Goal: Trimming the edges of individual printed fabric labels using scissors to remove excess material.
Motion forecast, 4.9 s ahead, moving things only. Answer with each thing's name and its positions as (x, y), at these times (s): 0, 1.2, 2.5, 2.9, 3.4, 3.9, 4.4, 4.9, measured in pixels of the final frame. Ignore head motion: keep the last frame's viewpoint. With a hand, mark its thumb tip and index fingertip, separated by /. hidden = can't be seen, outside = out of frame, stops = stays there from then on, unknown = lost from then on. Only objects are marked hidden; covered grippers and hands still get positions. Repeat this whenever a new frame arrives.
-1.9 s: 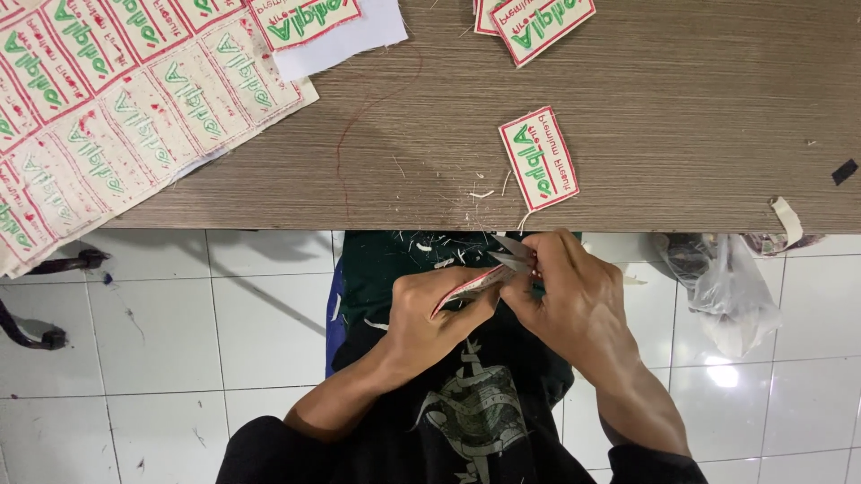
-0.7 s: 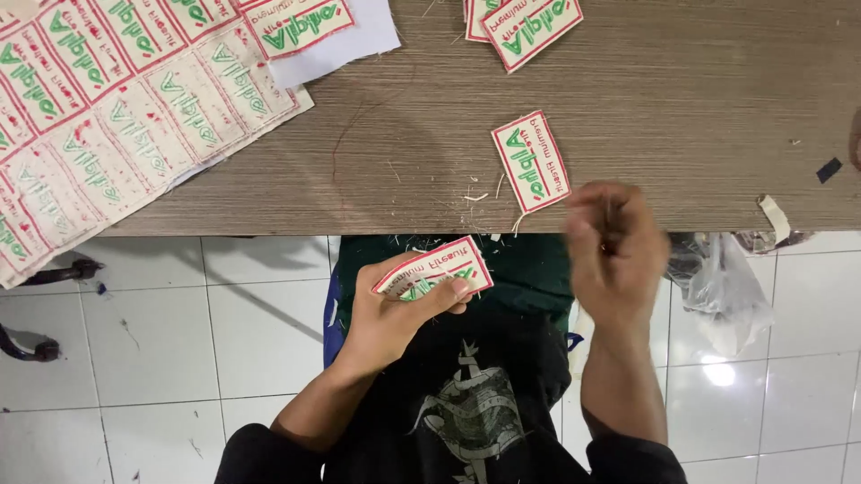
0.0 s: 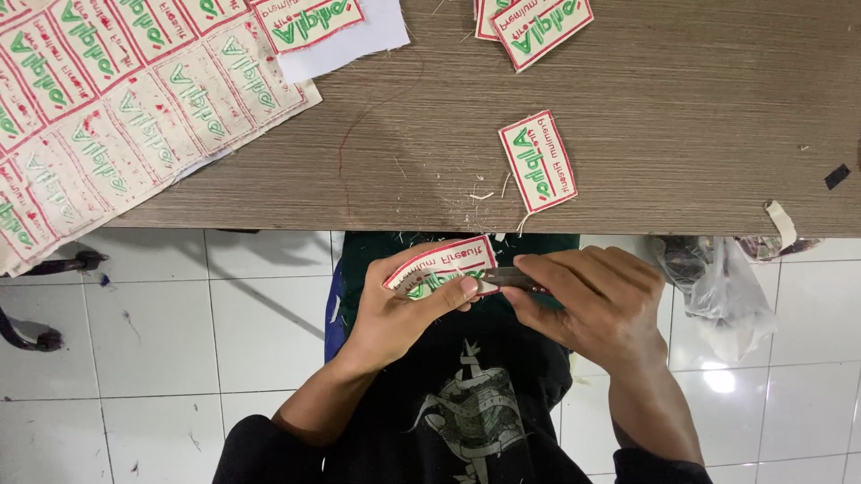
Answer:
red-handled thread snips: (519, 278) hidden (514, 283) (511, 280) (537, 276) (515, 286) stops
left hand: (477, 287)/(471, 247) (483, 293)/(479, 255) (479, 268)/(468, 250) (478, 270)/(468, 255) (484, 278)/(475, 263) stops
right hand: (511, 281)/(519, 266) (571, 217)/(556, 223) (525, 279)/(502, 303) (521, 274)/(496, 308) (506, 268)/(503, 272) (527, 282)/(496, 304) (522, 281)/(502, 314) (521, 280)/(502, 317)

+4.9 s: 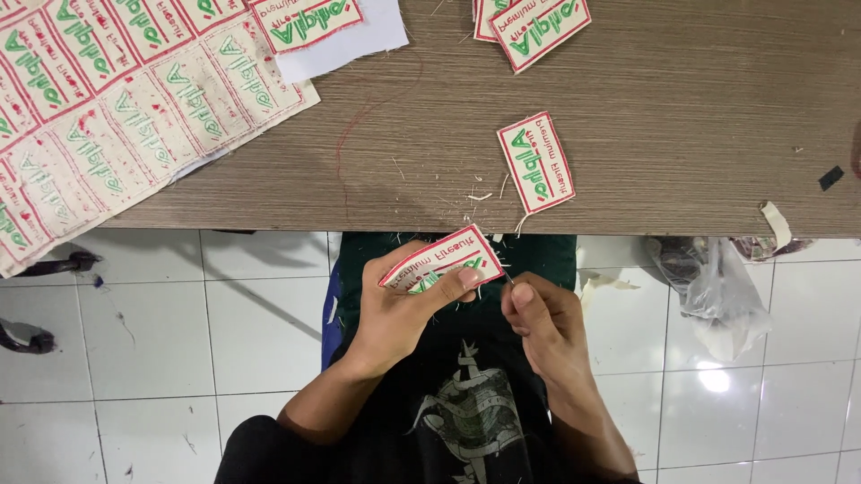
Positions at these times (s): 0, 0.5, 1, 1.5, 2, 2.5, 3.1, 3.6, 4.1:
red-bordered embroidered fabric label: (444, 266) (445, 269) (448, 271) (449, 271) (452, 275) (451, 277) stops
red-handled thread snips: (511, 284) (510, 282) (510, 280) hidden hidden hidden (509, 263) (512, 263) hidden
left hand: (481, 276)/(469, 260) (484, 278)/(473, 265) (484, 282)/(474, 266) (485, 284)/(474, 268) (486, 287)/(476, 270) (488, 292)/(477, 274) (492, 294)/(479, 276) stops

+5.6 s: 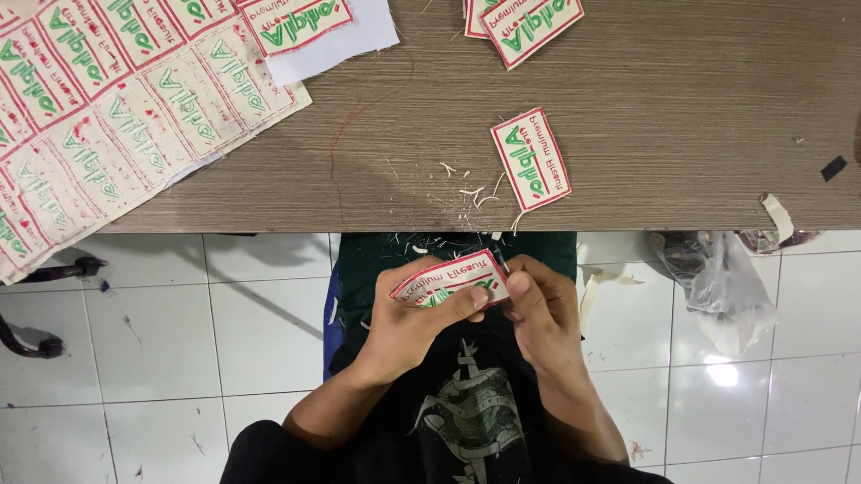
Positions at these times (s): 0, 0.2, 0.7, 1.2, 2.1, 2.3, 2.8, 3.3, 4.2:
red-bordered embroidered fabric label: (452, 284) (451, 287) (458, 288) (454, 284) (476, 250) (526, 232) (501, 279) (481, 285) (530, 232)
red-handled thread snips: (503, 263) (514, 265) (542, 268) (508, 270) (602, 250) (623, 246) (590, 253) (561, 260) (616, 221)
left hand: (488, 297)/(475, 284) (489, 298)/(478, 286) (493, 304)/(483, 292) (489, 301)/(477, 285) (475, 274)/(470, 258) (406, 241)/(411, 237) (477, 302)/(476, 233) (488, 273)/(483, 267) (476, 279)/(489, 272)
right hand: (515, 276)/(501, 304) (508, 266)/(496, 303) (491, 256)/(490, 259) (519, 263)/(490, 289) (528, 246)/(525, 257) (597, 229)/(585, 250) (555, 253)/(543, 259) (506, 259)/(510, 246) (583, 212)/(574, 217)

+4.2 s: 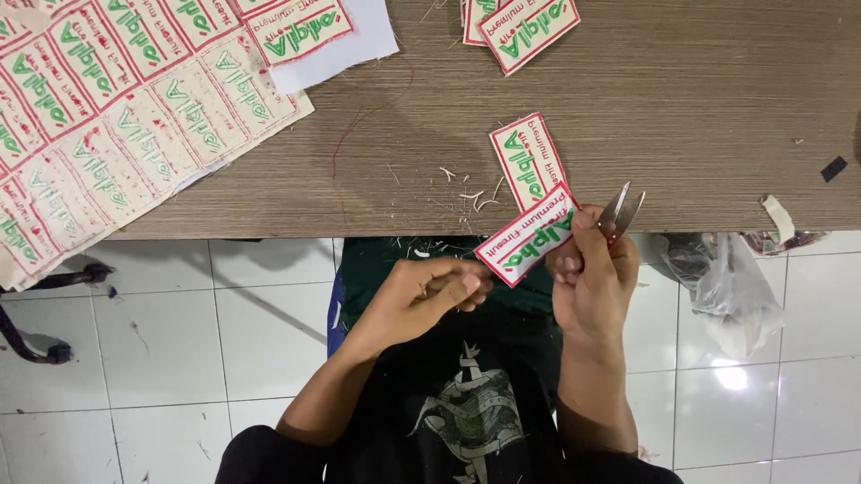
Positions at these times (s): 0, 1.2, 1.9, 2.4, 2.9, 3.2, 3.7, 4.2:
red-bordered embroidered fabric label: (530, 235) (507, 225) (500, 228) (499, 256) (476, 243) (468, 243) (471, 246) (475, 242)
red-handled thread snips: (615, 223) (511, 276) (514, 286) (574, 266) (543, 259) (529, 267) (535, 275) (520, 285)
left hand: (477, 282)/(489, 275) (481, 280)/(487, 274) (478, 278)/(485, 277) (494, 303)/(478, 261) (479, 271)/(478, 252) (469, 272)/(472, 251) (473, 269)/(479, 255) (470, 266)/(466, 238)
right hand: (582, 215)/(573, 220) (495, 282)/(521, 268) (501, 290)/(524, 283) (517, 249)/(523, 267) (552, 278)/(539, 253) (512, 272)/(535, 247) (518, 275)/(535, 258) (501, 282)/(518, 272)

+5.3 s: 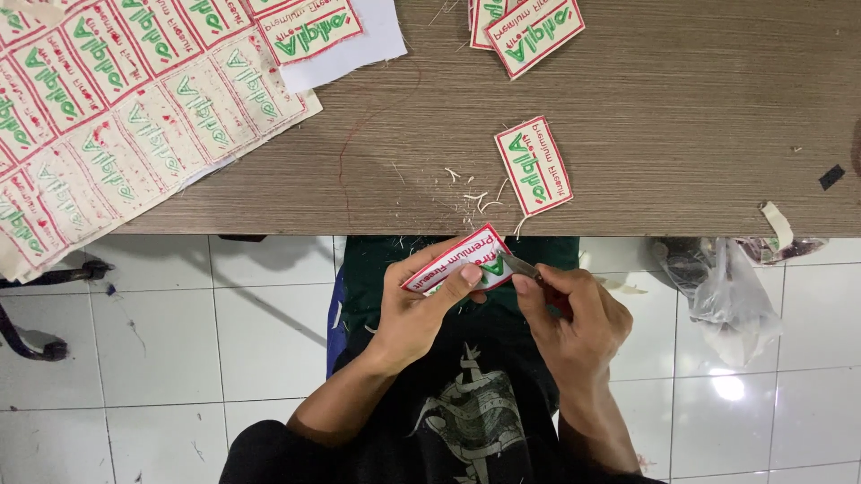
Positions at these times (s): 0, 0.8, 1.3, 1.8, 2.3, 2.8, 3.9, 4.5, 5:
red-bordered embroidered fabric label: (459, 265) (457, 266) (459, 271) (459, 270) (458, 267) (458, 265) (451, 284) stops
left hand: (481, 270)/(477, 237) (468, 271)/(465, 247) (474, 275)/(467, 245) (476, 278)/(467, 245) (474, 274)/(470, 244) (479, 266)/(474, 237) (478, 290)/(477, 250) (477, 292)/(478, 257) (479, 290)/(476, 257)
right hand: (519, 275)/(542, 274) (519, 288)/(554, 282) (526, 277)/(541, 278) (512, 282)/(540, 281) (513, 286)/(545, 286) (513, 294)/(542, 285) (519, 278)/(544, 262) (520, 294)/(541, 275) (531, 291)/(558, 274)

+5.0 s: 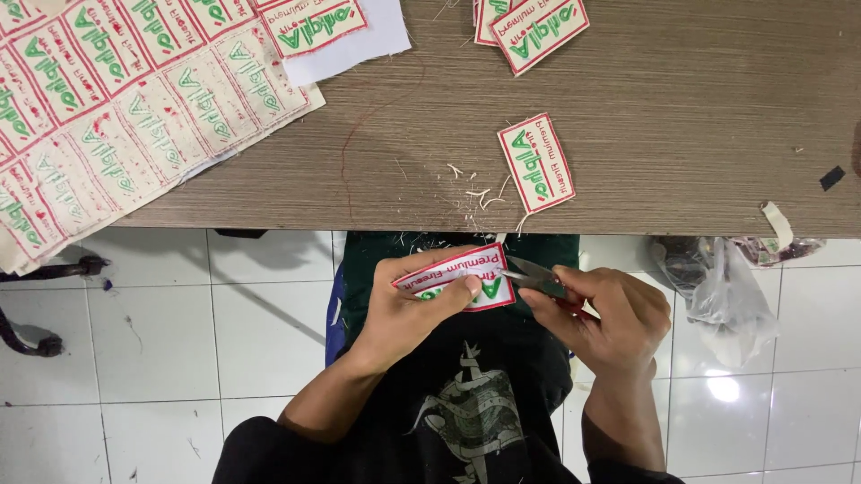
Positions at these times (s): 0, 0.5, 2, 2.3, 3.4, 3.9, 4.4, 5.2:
red-bordered embroidered fabric label: (457, 278) (459, 284) (463, 272) (459, 272) (472, 282) (467, 274) (475, 274) (460, 265)
red-handled thread snips: (545, 282) (537, 278) (528, 294) (527, 294) (539, 261) (492, 296) (574, 275) (533, 280)
left hand: (480, 287)/(478, 253) (479, 294)/(479, 260) (462, 274)/(478, 244) (461, 279)/(471, 246) (476, 285)/(493, 254) (476, 279)/(495, 247) (477, 280)/(493, 249) (476, 264)/(486, 233)
right hand: (533, 288)/(560, 271) (536, 280)/(556, 270) (509, 297)/(544, 294) (507, 293)/(538, 279) (548, 233)/(547, 250) (512, 275)/(494, 268) (525, 274)/(537, 243) (527, 308)/(530, 274)

